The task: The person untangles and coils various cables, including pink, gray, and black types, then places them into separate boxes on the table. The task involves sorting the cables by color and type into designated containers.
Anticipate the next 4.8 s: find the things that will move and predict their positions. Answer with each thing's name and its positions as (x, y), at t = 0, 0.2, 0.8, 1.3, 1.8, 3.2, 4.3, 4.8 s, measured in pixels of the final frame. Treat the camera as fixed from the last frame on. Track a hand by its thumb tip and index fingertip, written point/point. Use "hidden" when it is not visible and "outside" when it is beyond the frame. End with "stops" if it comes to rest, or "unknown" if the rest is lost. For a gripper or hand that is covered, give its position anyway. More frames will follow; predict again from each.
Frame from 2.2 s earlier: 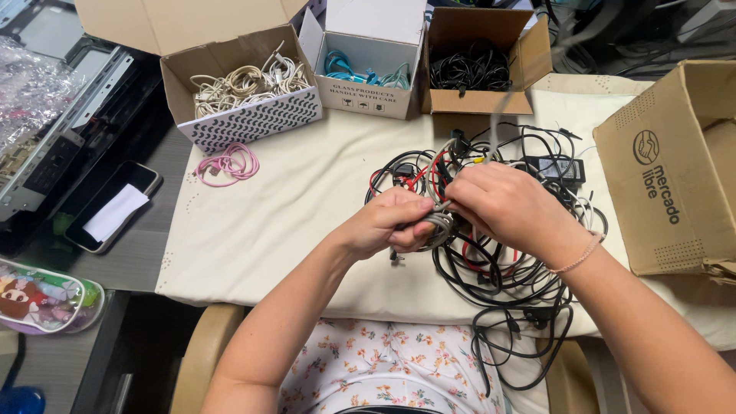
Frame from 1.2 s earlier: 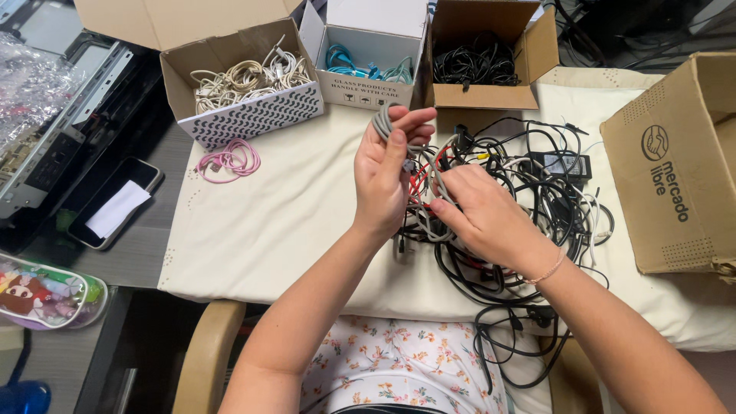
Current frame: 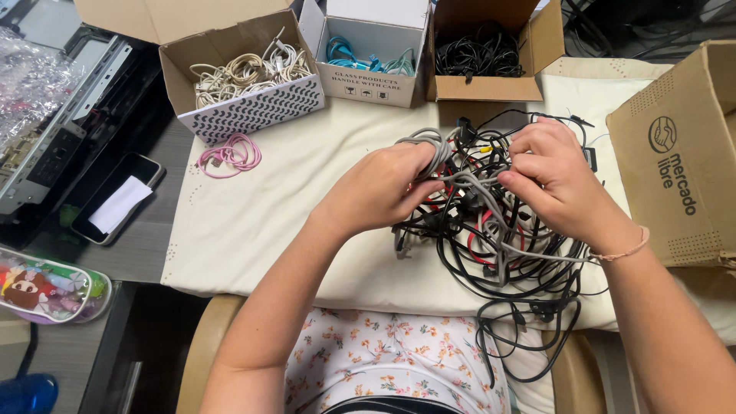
gray USB cable: (439, 159) (431, 152) (372, 133) (248, 126) (403, 165) (431, 192) (466, 171) (437, 199)
left hand: (438, 184)/(418, 178) (439, 179)/(410, 175) (392, 159)/(366, 162) (274, 131)/(259, 145) (413, 176)/(386, 189) (450, 199)/(406, 211) (469, 190)/(451, 191) (432, 182)/(416, 217)
right hand: (501, 174)/(520, 183) (511, 174)/(528, 187) (549, 167)/(558, 187) (597, 165)/(604, 186) (533, 177)/(511, 141) (537, 94)/(544, 141) (559, 212)/(563, 232) (606, 143)/(608, 176)

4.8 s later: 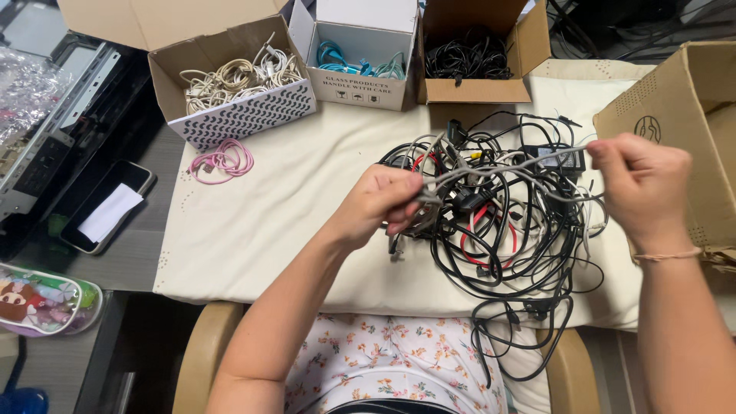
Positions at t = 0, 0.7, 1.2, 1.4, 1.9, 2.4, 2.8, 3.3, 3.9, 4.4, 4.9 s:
gray USB cable: (429, 198) (478, 161) (458, 159) (403, 99) (459, 150) (467, 192) (389, 83) (442, 194) (429, 118) (441, 185) (454, 184)
left hand: (423, 180)/(408, 216) (479, 174)/(470, 188) (415, 124)/(464, 148) (354, 95)/(397, 70) (460, 171)/(443, 180) (456, 169)/(460, 205) (390, 87)/(404, 79) (465, 225)/(425, 226) (447, 136)/(448, 134) (461, 213)/(420, 210) (462, 164)/(435, 206)
right hand: (592, 141)/(595, 172) (477, 211)/(499, 211) (485, 153)/(490, 180) (458, 165)/(456, 196) (457, 201)/(463, 207) (483, 152)/(487, 175) (424, 201)/(426, 224) (490, 177)/(522, 178) (426, 224)/(422, 221) (504, 173)/(489, 175) (487, 182)/(450, 151)

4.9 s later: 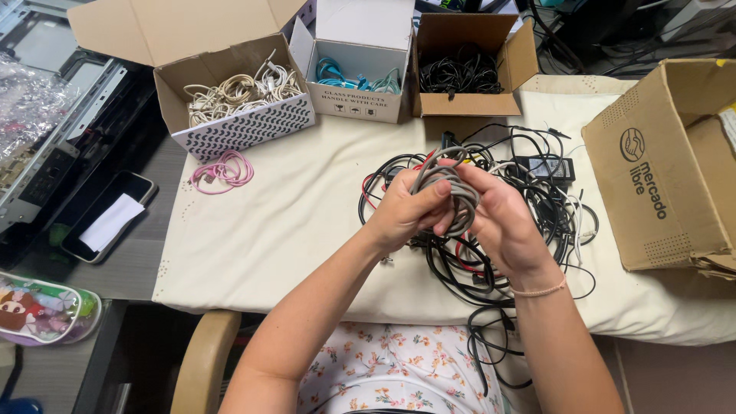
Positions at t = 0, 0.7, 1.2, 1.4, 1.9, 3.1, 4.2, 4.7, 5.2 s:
gray USB cable: (449, 193) (451, 187) (452, 189) (451, 187) (432, 176) (385, 180) (359, 185) (293, 172) (289, 158)
left hand: (456, 175)/(431, 215) (445, 205)/(451, 182) (447, 210)/(444, 180) (447, 213)/(441, 172) (431, 191)/(405, 160) (389, 167)/(392, 158) (356, 177)/(353, 164) (285, 174)/(278, 167) (287, 159)/(267, 144)
right hand: (479, 192)/(445, 162) (463, 191)/(463, 165) (466, 191)/(483, 155) (457, 192)/(492, 157) (460, 192)/(469, 198) (483, 223)/(478, 237) (379, 188)/(384, 165) (296, 153)/(303, 159) (292, 145)/(301, 141)

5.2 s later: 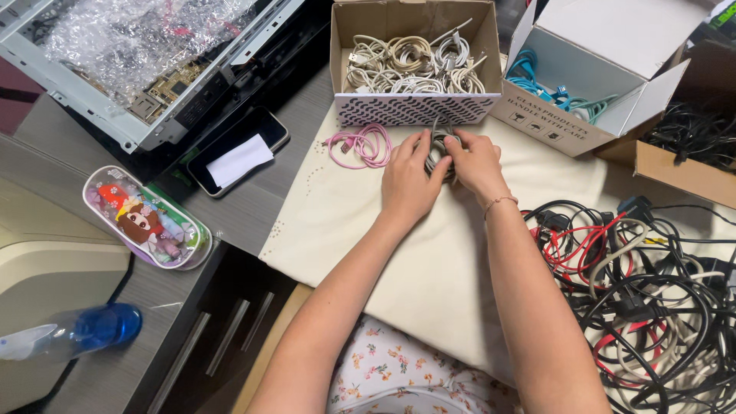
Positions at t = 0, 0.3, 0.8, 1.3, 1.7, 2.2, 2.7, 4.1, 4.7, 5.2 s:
gray USB cable: (440, 153) (448, 153) (450, 148) (453, 150) (465, 167) stops
thin black audio cable: hidden hidden hidden hidden hidden (653, 393) outside (733, 192) outside outside
left hand: (448, 159)/(428, 131) (459, 174)/(435, 136) (460, 171)/(462, 157) (458, 178)/(459, 144) (647, 263)/(651, 235) (640, 354)/(647, 350) (625, 350)/(633, 346) outside outside outside/(733, 263)
right hand: (445, 136)/(451, 131) (460, 123)/(456, 128) (489, 167)/(494, 146) (489, 320)/(478, 284) (632, 402)/(609, 381) (646, 402)/(643, 395) outside outside outside unknown

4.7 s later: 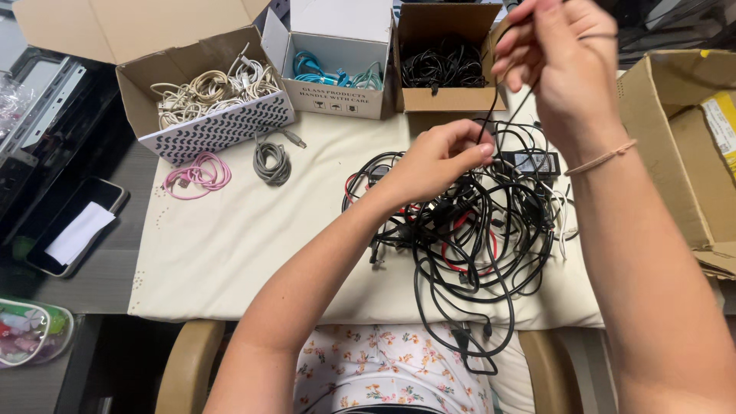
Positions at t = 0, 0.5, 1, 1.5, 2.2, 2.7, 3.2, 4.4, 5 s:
thin black audio cable: (497, 103) (498, 100) (520, 96) (435, 121) (433, 149) (457, 191) (423, 166) (468, 184) (459, 187)
left hand: (491, 150)/(492, 151) (457, 149)/(438, 150) (413, 115)/(399, 135) (375, 103)/(381, 132) (431, 125)/(450, 109) (437, 188)/(438, 208) (436, 152)/(443, 146) (460, 175)/(468, 211) (461, 171)/(455, 197)

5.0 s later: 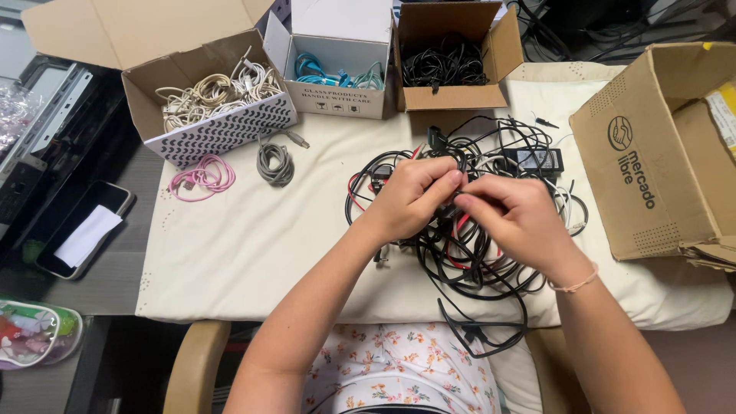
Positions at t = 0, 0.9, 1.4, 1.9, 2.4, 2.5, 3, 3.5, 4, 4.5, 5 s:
thin black audio cable: (459, 186) (448, 157) (465, 155) (472, 181) (441, 126) (437, 127) (488, 204) (477, 188) (475, 182) (466, 178) (471, 187)
left hand: (460, 170)/(455, 197) (459, 157)/(460, 177) (473, 170)/(491, 157) (469, 173)/(463, 202) (426, 129)/(447, 136) (441, 136)/(456, 143) (482, 213)/(469, 237) (460, 169)/(463, 203) (466, 174)/(469, 203) (442, 163)/(441, 197) (456, 164)/(453, 198)
right hand: (462, 196)/(457, 203) (462, 202)/(450, 209) (457, 197)/(473, 207) (482, 188)/(475, 201) (455, 201)/(446, 203) (441, 215)/(455, 223) (530, 186)/(523, 183) (510, 177)/(456, 196) (473, 188)/(466, 176) (474, 189)/(457, 192) (448, 194)/(478, 165)

